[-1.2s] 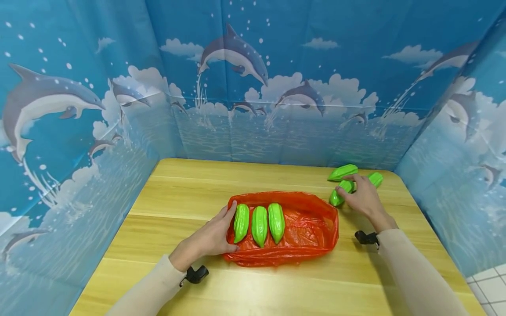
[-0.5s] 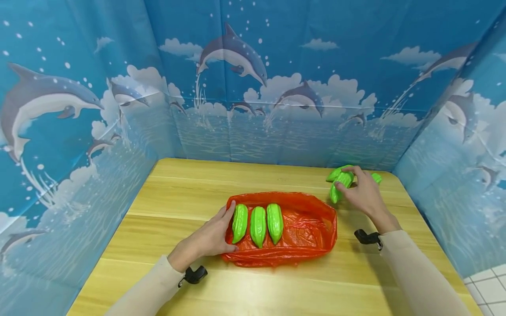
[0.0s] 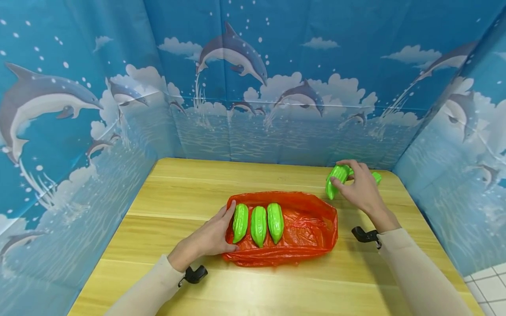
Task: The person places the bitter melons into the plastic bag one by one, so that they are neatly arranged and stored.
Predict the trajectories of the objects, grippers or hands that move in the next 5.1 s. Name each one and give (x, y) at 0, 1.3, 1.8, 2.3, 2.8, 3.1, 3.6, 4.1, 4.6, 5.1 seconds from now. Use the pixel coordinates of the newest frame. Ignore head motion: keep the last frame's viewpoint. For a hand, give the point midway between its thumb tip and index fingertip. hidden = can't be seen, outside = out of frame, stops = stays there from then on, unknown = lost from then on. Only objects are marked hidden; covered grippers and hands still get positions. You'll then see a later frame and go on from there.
green bitter melon: (336, 181) (320, 185) (312, 193) (306, 199) (300, 206) (297, 210) (293, 216) (290, 221) stops
right hand: (342, 171) (323, 175) (315, 182) (308, 188) (301, 195) (298, 200) (294, 206) (296, 207) (299, 206) (306, 197)

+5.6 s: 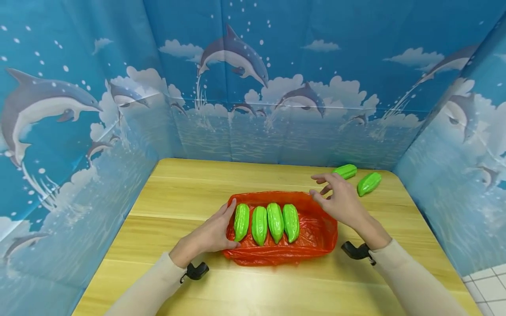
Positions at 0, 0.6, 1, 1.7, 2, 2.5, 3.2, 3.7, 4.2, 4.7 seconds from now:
green bitter melon: (368, 183) (368, 183) (368, 183) (368, 183) (366, 182) (366, 182) (364, 186) (362, 187) stops
right hand: (318, 186) (332, 178) (343, 176) (362, 175) (369, 173) (370, 175) (369, 180) (367, 180) (365, 179) (362, 180)

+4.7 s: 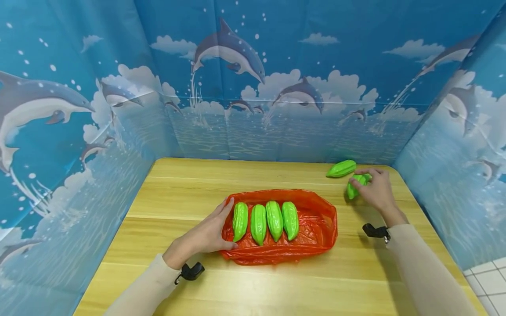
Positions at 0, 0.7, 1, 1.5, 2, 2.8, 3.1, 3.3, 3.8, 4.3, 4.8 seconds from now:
green bitter melon: (357, 186) (349, 187) (343, 188) (337, 189) (324, 184) (293, 197) (286, 201) (281, 203) (272, 209) (261, 215) (255, 216)
right hand: (361, 176) (354, 177) (348, 178) (340, 177) (328, 174) (297, 187) (289, 190) (284, 191) (274, 198) (263, 203) (258, 206)

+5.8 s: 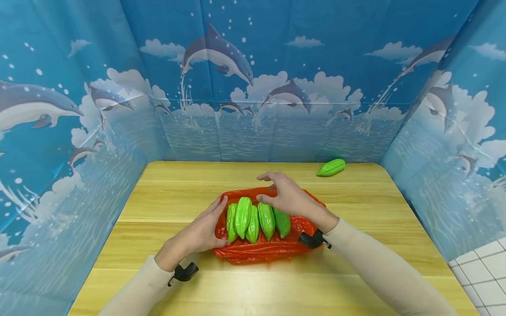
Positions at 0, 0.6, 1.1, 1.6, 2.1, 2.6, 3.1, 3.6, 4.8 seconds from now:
right hand: (265, 188) (283, 173) (296, 166) (311, 160) (328, 160) (335, 162) (336, 165) (335, 168) (336, 170)

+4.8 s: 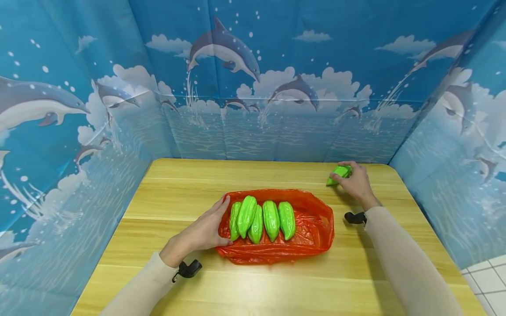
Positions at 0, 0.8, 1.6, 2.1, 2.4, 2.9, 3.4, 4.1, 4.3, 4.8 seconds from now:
green bitter melon: (338, 175) (336, 174) (337, 174) (333, 171) (329, 171) (323, 172) (313, 177) (301, 190) (300, 192) (291, 196)
right hand: (343, 169) (341, 166) (339, 165) (332, 163) (329, 163) (323, 164) (313, 168) (302, 178) (300, 179) (293, 184)

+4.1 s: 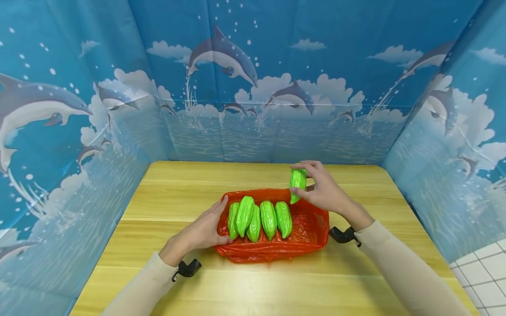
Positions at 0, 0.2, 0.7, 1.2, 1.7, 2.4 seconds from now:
green bitter melon: (297, 185) (296, 187) (289, 191) (283, 197) (277, 202) (268, 211)
right hand: (298, 179) (296, 180) (290, 184) (283, 190) (277, 195) (268, 204)

